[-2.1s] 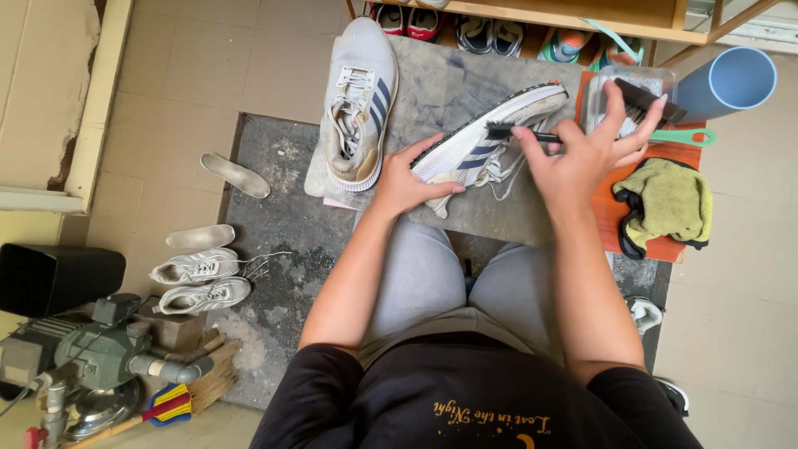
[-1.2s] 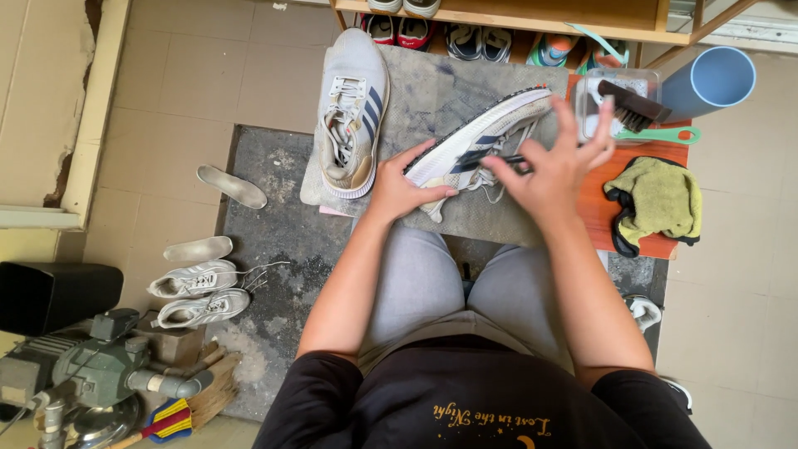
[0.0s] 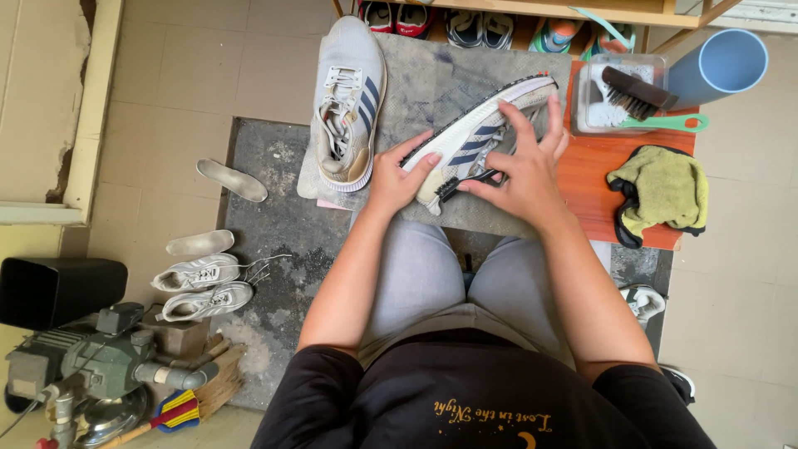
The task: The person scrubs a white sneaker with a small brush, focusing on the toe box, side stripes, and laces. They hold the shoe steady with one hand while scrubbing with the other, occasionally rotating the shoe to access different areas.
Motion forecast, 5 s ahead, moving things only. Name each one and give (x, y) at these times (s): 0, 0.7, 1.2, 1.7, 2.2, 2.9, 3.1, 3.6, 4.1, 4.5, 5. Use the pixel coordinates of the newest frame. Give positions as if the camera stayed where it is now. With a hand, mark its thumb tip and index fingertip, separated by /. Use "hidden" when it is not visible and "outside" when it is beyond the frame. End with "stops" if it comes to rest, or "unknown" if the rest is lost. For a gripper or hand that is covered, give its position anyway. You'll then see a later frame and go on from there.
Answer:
white sneaker with blue stripes: (476, 135) (476, 134) (472, 115) (458, 106) (470, 105) (492, 128) (494, 129) (495, 127) (488, 125) (484, 123) (490, 124)
small black scrubbing brush: (474, 181) (487, 173) (646, 137) (616, 119) (614, 103) (578, 119) (502, 158) (513, 141) (522, 127) (507, 137) (506, 131)
left hand: (437, 156)/(431, 133) (435, 155)/(432, 132) (413, 132)/(418, 125) (434, 153)/(412, 128) (454, 177)/(427, 124) (459, 191)/(448, 142) (459, 198)/(450, 143) (460, 196)/(451, 142) (457, 192)/(423, 119) (453, 188)/(414, 116) (459, 191)/(411, 119)
right hand: (455, 185)/(495, 176) (476, 173)/(513, 172) (642, 162)/(655, 145) (632, 143)/(627, 124) (631, 117)/(622, 104) (592, 133)/(592, 125) (528, 154)/(523, 152) (517, 140)/(527, 136) (523, 130)/(534, 131) (509, 139)/(521, 142) (507, 132)/(518, 136)

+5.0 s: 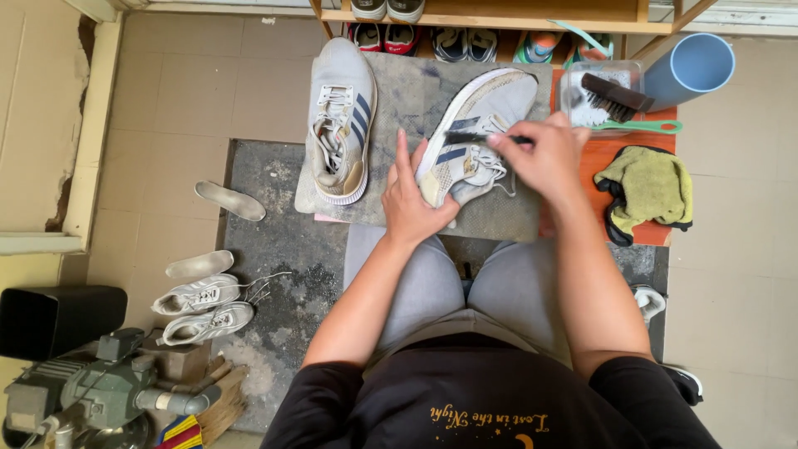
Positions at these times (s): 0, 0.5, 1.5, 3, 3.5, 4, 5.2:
small black scrubbing brush: (491, 138) (513, 129) (494, 139) (503, 134) (480, 175) (490, 176) (597, 115)
left hand: (450, 198)/(399, 131) (447, 197)/(393, 131) (447, 199)/(393, 132) (453, 202)/(409, 142) (455, 207)/(420, 137) (451, 204)/(439, 148) (419, 186)/(432, 138)
right hand: (493, 139)/(504, 143) (513, 129)/(527, 139) (494, 140)/(507, 144) (491, 133)/(533, 132) (462, 179)/(500, 173) (478, 175)/(513, 168) (604, 130)/(609, 126)

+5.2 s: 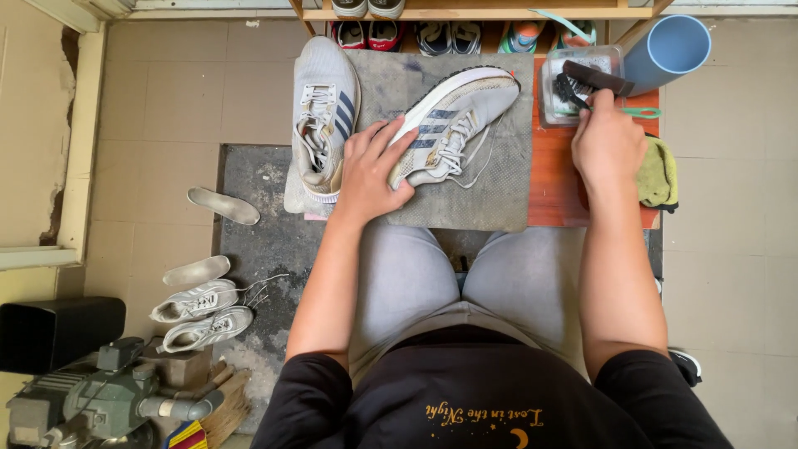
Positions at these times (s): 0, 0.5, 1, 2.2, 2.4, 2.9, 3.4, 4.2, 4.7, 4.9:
small black scrubbing brush: (580, 101) (576, 87) (489, 132) (466, 136) (472, 133) (467, 131) (461, 142) (469, 135) (462, 148) (457, 156)
left hand: (405, 180)/(416, 131) (419, 173)/(424, 117) (419, 158)/(406, 117) (432, 166)/(416, 131) (432, 165)/(415, 131) (432, 165)/(415, 132) (442, 173)/(417, 134) (445, 175)/(418, 133) (447, 175)/(419, 133) (431, 172)/(418, 134)
right hand: (588, 115)/(593, 111) (593, 92)/(586, 95) (502, 137)/(496, 133) (447, 138)/(473, 140) (455, 132)/(483, 136) (448, 129)/(480, 134) (444, 144)/(477, 147) (446, 137)/(479, 140) (440, 153)/(475, 147) (436, 163)/(466, 155)

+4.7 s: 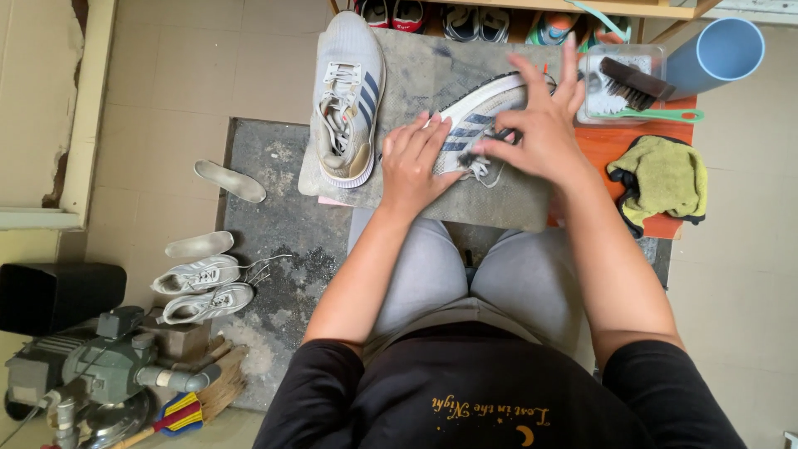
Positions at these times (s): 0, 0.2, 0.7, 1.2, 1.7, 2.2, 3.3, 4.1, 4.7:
small black scrubbing brush: (493, 142) (486, 150) (489, 146) (490, 148) (493, 148) (495, 142) (508, 151) (507, 144) (496, 147)
left hand: (473, 168)/(448, 122) (455, 165)/(447, 123) (459, 165)/(448, 123) (464, 163)/(447, 124) (465, 160)/(448, 122) (472, 167)/(447, 127) (470, 162)/(441, 129) (471, 158)/(441, 128) (451, 152)/(441, 126)
right hand: (470, 145)/(505, 142) (465, 155)/(495, 150) (469, 154)/(501, 153) (470, 156)/(497, 153) (469, 154)/(498, 151) (472, 146)/(502, 144) (484, 150)/(514, 159) (482, 144)/(509, 152) (472, 149)/(505, 158)

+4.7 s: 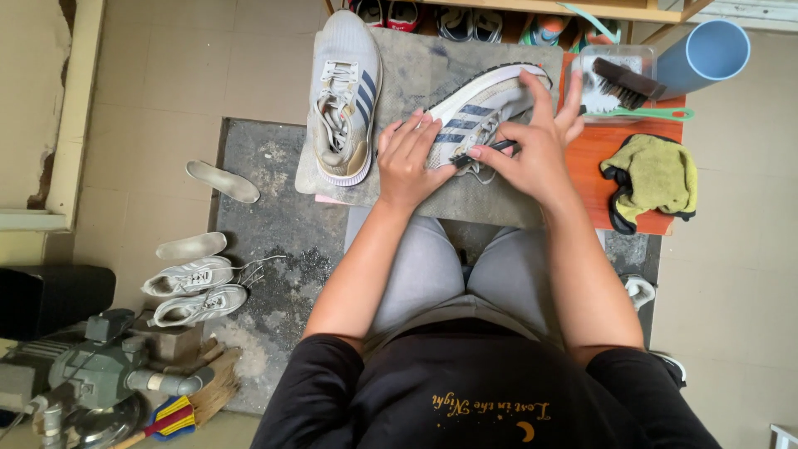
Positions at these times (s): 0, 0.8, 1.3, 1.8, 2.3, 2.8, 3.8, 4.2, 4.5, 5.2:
small black scrubbing brush: (493, 147) (509, 135) (525, 108) (529, 125) (537, 123) (527, 126) (501, 120) (498, 136) (493, 139) (515, 126)
left hand: (448, 151)/(438, 126) (470, 158)/(438, 122) (438, 138)/(428, 87) (445, 151)/(452, 113) (442, 151)/(450, 112) (465, 158)/(453, 106) (440, 151)/(446, 110) (443, 151)/(447, 113) stops
right hand: (469, 149)/(501, 158) (487, 132)/(515, 140) (508, 100)/(528, 116) (519, 124)/(525, 121) (522, 115)/(533, 124) (516, 120)/(530, 121) (475, 125)/(500, 124) (474, 137)/(495, 143) (467, 141)/(494, 148) (494, 126)/(518, 133)

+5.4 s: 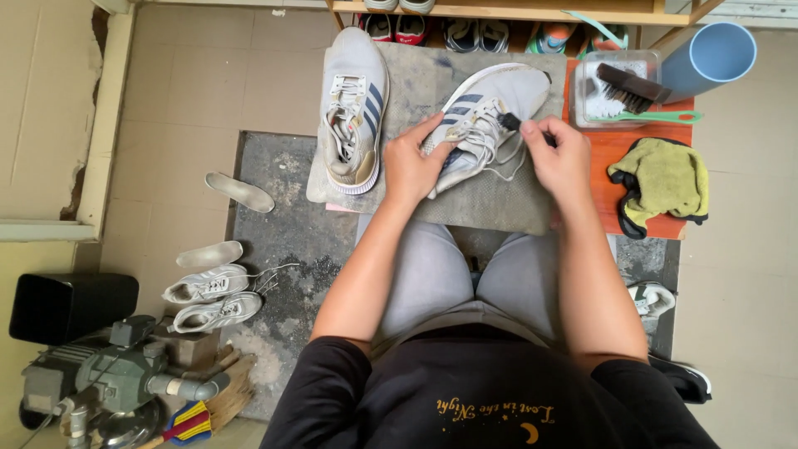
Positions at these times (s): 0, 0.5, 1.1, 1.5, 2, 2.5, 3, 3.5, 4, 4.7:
white sneaker with blue stripes: (484, 123) (462, 118) (472, 120) (471, 118) (465, 118) (494, 137) (495, 136) (494, 136) (462, 133) (472, 127)
small black scrubbing brush: (539, 133) (548, 150) (553, 176) (549, 186) (552, 180) (555, 177) (554, 186) (558, 185) (616, 113) (606, 97)
left hand: (451, 144)/(440, 115) (435, 133)/(428, 122) (473, 203)/(455, 177) (472, 184)/(452, 185) (419, 153)/(421, 178) (468, 185)/(465, 180) (476, 192)/(454, 186) (470, 205)/(451, 187) (432, 161)/(428, 184) (438, 158)/(437, 175)
right hand: (524, 124)/(528, 139) (544, 166)/(540, 151) (546, 199)/(545, 178) (542, 206)/(540, 187) (547, 205)/(550, 182) (549, 203)/(546, 181) (554, 203)/(546, 188) (556, 208)/(561, 195) (628, 140)/(633, 131) (618, 109)/(615, 100)

